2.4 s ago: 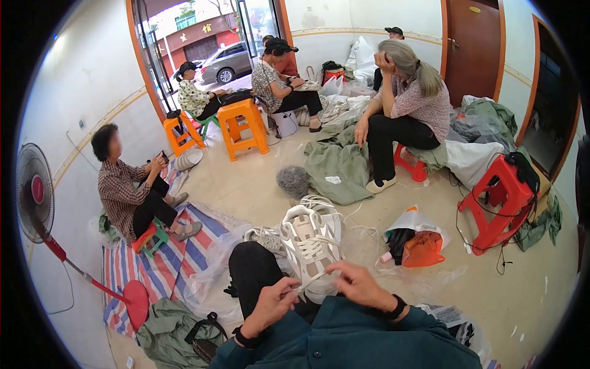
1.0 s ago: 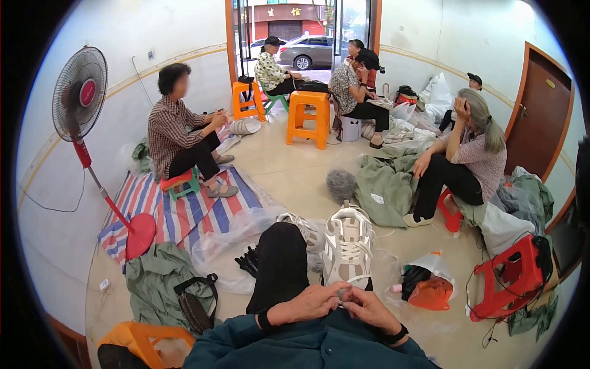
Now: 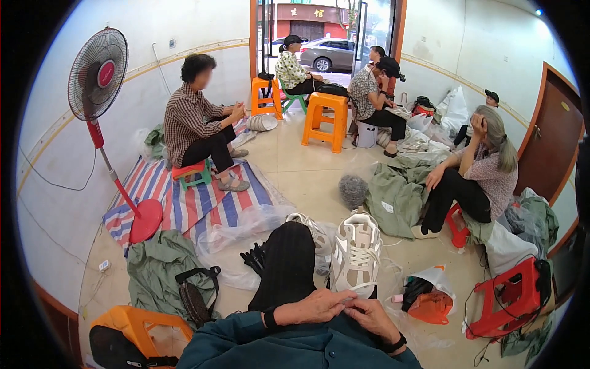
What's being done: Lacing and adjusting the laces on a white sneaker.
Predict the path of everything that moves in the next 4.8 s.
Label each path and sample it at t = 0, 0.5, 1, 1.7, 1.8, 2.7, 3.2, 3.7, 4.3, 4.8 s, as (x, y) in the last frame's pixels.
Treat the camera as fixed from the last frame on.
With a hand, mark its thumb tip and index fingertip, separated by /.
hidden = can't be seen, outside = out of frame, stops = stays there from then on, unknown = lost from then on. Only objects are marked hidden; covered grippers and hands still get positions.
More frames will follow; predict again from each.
white shoelace: (360, 282) (367, 260) stops
left hand: (343, 307)/(356, 292) (294, 269)/(301, 259) (290, 265)/(294, 258) (282, 193)/(283, 170) (278, 143)/(275, 128) (290, 226)/(294, 208) (273, 121)/(266, 112) (285, 190)/(289, 181) (295, 266)/(297, 245) (294, 271)/(296, 250)
right hand: (347, 311)/(345, 307) (400, 284)/(401, 280) (364, 295)/(364, 292) (364, 290)/(363, 291) (367, 289)/(365, 290) (366, 290)/(364, 291) (368, 295)/(367, 295) (363, 297)/(362, 297) (372, 288)/(372, 284) (356, 293)/(357, 289)

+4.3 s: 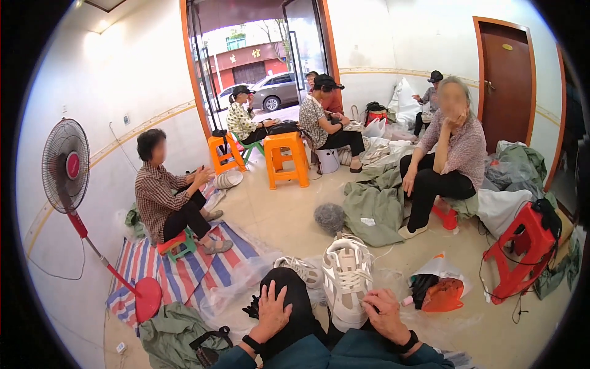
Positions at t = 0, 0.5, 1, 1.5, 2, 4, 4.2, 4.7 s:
left hand: (290, 307)/(285, 287) (292, 311)/(286, 292) (289, 313)/(285, 295) (334, 267)/(334, 251) (341, 265)/(339, 251) (344, 269)/(342, 263) (349, 271)/(347, 267) (322, 275)/(320, 272)
right hand: (366, 305)/(365, 301) (354, 314)/(354, 310) (358, 310)/(357, 306) (366, 284)/(363, 280) (360, 270)/(357, 264) stops

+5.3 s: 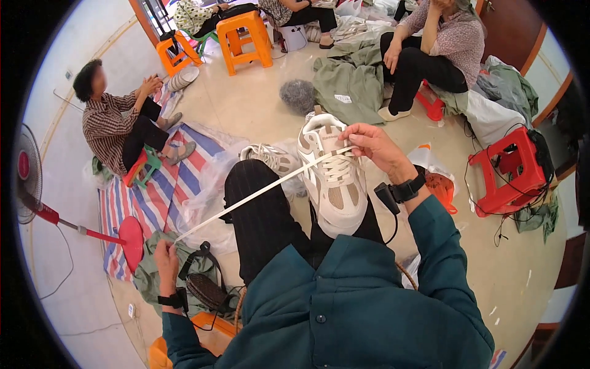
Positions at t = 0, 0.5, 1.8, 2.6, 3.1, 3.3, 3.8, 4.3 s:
white shoelace: (304, 169) (306, 168) (326, 184) (305, 192) (307, 181) stops
left hand: (172, 246)/(169, 247) (155, 255)/(153, 256) (336, 267)/(349, 251) (262, 273)/(263, 258) (321, 258)/(330, 233) (332, 254)/(343, 229) (332, 254)/(334, 250) (330, 250)/(330, 248)
right hand: (350, 139)/(343, 137) (353, 148)/(351, 145) (360, 262)/(355, 256) (377, 239)/(373, 235) (334, 261)/(331, 254) (338, 257)/(335, 249) (339, 253)/(336, 246) (339, 251)/(336, 244)

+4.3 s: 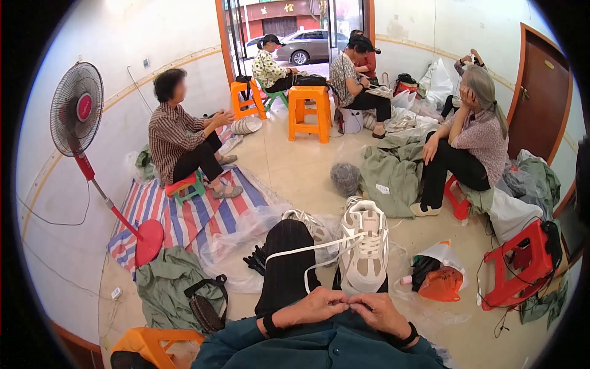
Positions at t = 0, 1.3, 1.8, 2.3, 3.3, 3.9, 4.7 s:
white shoelace: (343, 247) (360, 243) (360, 243) (355, 246) (359, 243) stops
left hand: (345, 305)/(345, 304) (354, 230)/(349, 230) (355, 232)/(350, 231) (346, 235)/(346, 234) (355, 233)/(356, 229) stops
right hand: (353, 306)/(352, 300) (369, 227)/(371, 213) (368, 228)/(369, 212) (362, 229)/(365, 213) (367, 228)/(368, 213) (372, 235)/(374, 226) (369, 234)/(372, 232)

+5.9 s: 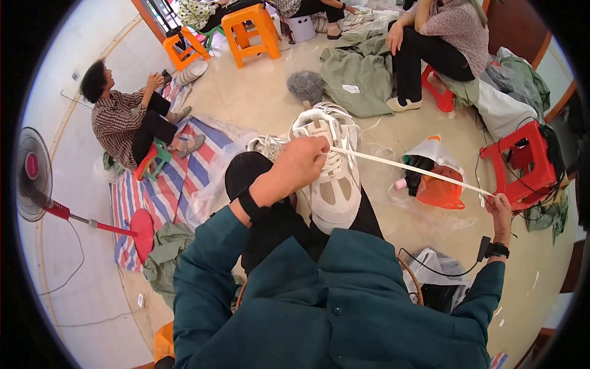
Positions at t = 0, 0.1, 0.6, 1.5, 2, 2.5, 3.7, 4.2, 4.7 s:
white shoelace: (355, 155) (352, 154) (325, 157) (325, 155) (326, 154) (325, 158) (321, 153) stops
left hand: (321, 155)/(323, 149) (315, 153)/(317, 144) (285, 174)/(285, 162) (231, 200)/(232, 197) (208, 211)/(210, 206) (214, 248)/(213, 249) (239, 254)/(239, 256) (236, 250)/(235, 252) (235, 250)/(235, 252)
right hand: (497, 195)/(495, 198) (505, 197)/(504, 201) (435, 182)/(434, 180) (358, 159)/(361, 158) (378, 167)/(380, 167) (416, 209)/(419, 209) (396, 249)/(397, 250) (391, 254)/(392, 256) (390, 246)/(393, 247)

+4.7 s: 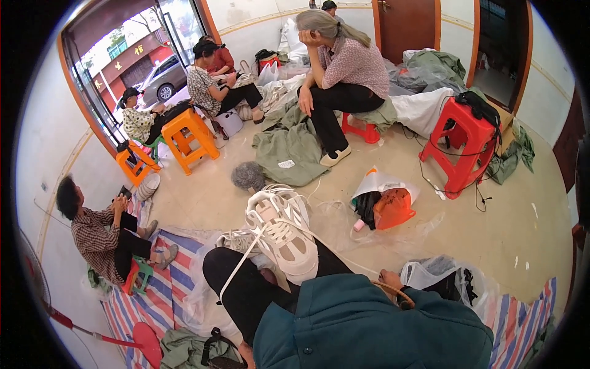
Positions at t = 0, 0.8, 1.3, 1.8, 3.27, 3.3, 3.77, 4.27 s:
left hand: (240, 336)/(241, 338) (242, 339)/(243, 341) (224, 331)/(226, 331) (207, 275)/(207, 269) (254, 224)/(258, 222) (254, 224)/(258, 222) (257, 226)/(259, 224) (261, 230)/(261, 227)
right hand: (378, 278)/(381, 277) (372, 276)/(374, 273) (364, 250)/(365, 246) (312, 224)/(311, 220) (292, 212)/(288, 208) (293, 212)/(289, 208) (293, 208)/(290, 204) (293, 208)/(289, 203)

